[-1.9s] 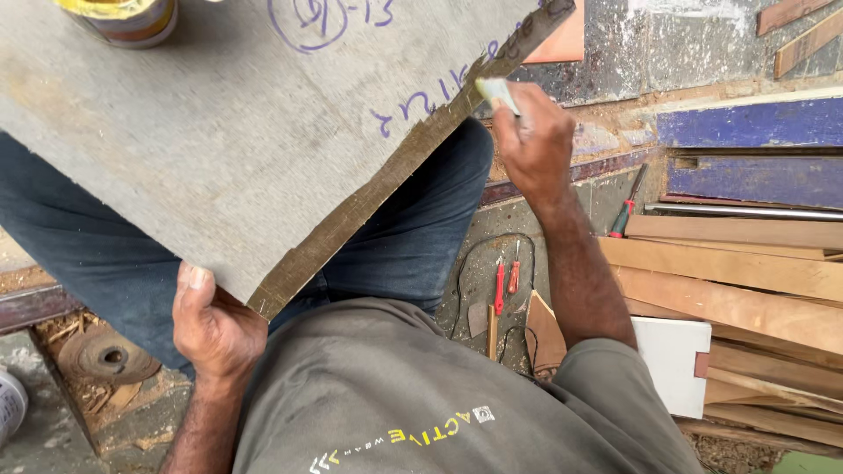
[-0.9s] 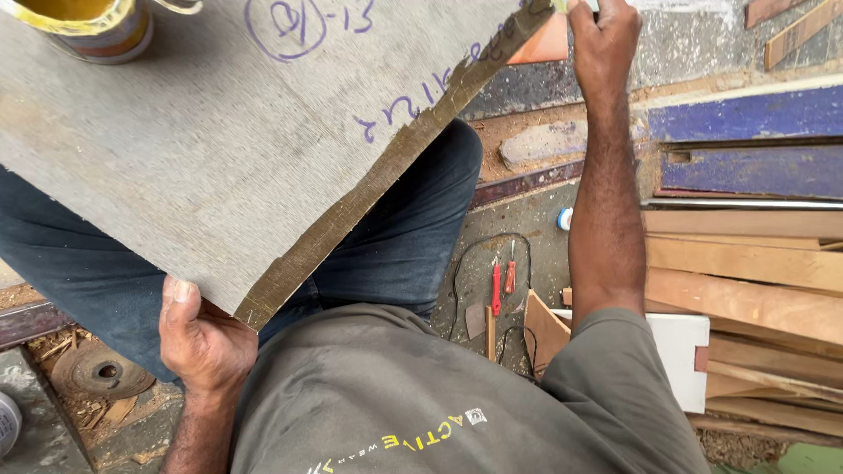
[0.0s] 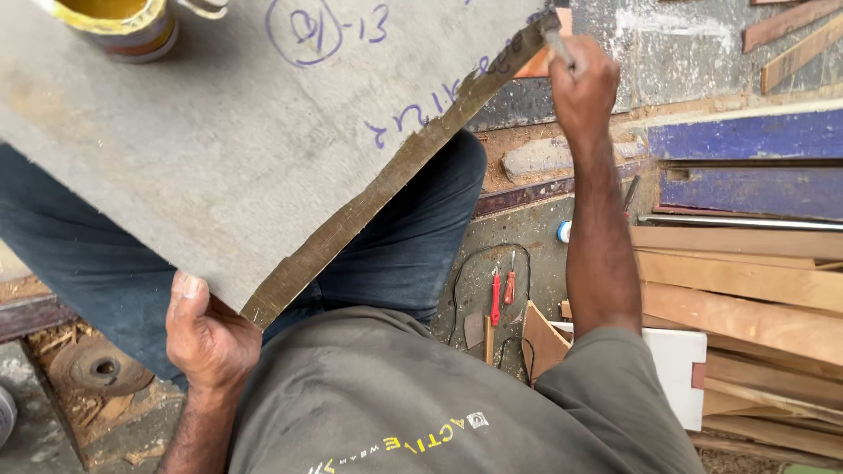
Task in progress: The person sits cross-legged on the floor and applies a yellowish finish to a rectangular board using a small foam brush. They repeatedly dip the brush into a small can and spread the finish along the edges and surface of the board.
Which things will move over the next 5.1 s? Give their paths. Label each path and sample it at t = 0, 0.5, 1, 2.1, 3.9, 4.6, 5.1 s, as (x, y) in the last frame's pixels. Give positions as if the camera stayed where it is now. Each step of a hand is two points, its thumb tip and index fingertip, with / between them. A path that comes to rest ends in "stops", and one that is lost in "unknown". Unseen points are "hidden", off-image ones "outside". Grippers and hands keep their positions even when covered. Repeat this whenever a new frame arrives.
large grey rectangular board with purple writing: (244, 121) (244, 127) (244, 134) (261, 153) (270, 108) (251, 153) (254, 151)
small flat white applicator: (560, 47) (549, 43) (500, 104) (395, 202) hidden (457, 135) (483, 122)
left hand: (192, 283)/(210, 244) (192, 281)/(212, 248) (194, 285)/(211, 244) (199, 279)/(217, 237) (222, 262)/(253, 237) (203, 280)/(222, 231) (204, 279)/(225, 234)
right hand: (572, 55)/(567, 46) (546, 56)/(548, 53) (494, 114)/(492, 93) (382, 214)/(380, 194) unknown

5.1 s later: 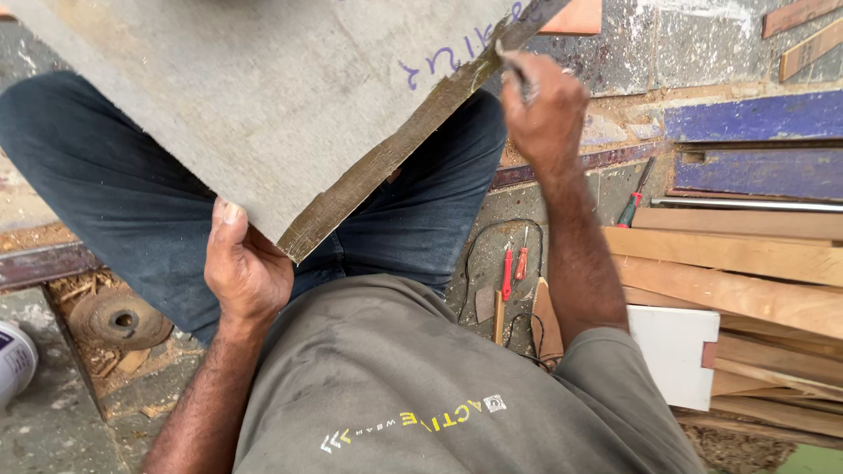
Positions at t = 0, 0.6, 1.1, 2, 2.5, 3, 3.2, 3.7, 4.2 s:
large grey rectangular board with purple writing: (283, 82) (280, 88) (281, 85) (325, 101) (331, 101) (275, 82) (269, 67) (274, 41) (348, 0)
small flat white applicator: (515, 68) (427, 153) (524, 47) (309, 244) (302, 298) (524, 81) (533, 32) outside (512, 142)
left hand: (230, 211)/(250, 171) (233, 210)/(254, 168) (234, 209)/(256, 173) (247, 196)/(276, 175) (253, 200)/(276, 177) (245, 206)/(264, 193) (244, 208)/(266, 179) (248, 206)/(265, 169) (365, 206)/(366, 193)
right hand: (515, 71)/(512, 56) (435, 146)/(434, 126) (527, 59)/(527, 41) (333, 278)/(313, 253) (330, 296)/(306, 277) (525, 102)/(523, 93) (531, 47)/(532, 37) (557, 17)/(557, 11) (521, 152)/(519, 137)

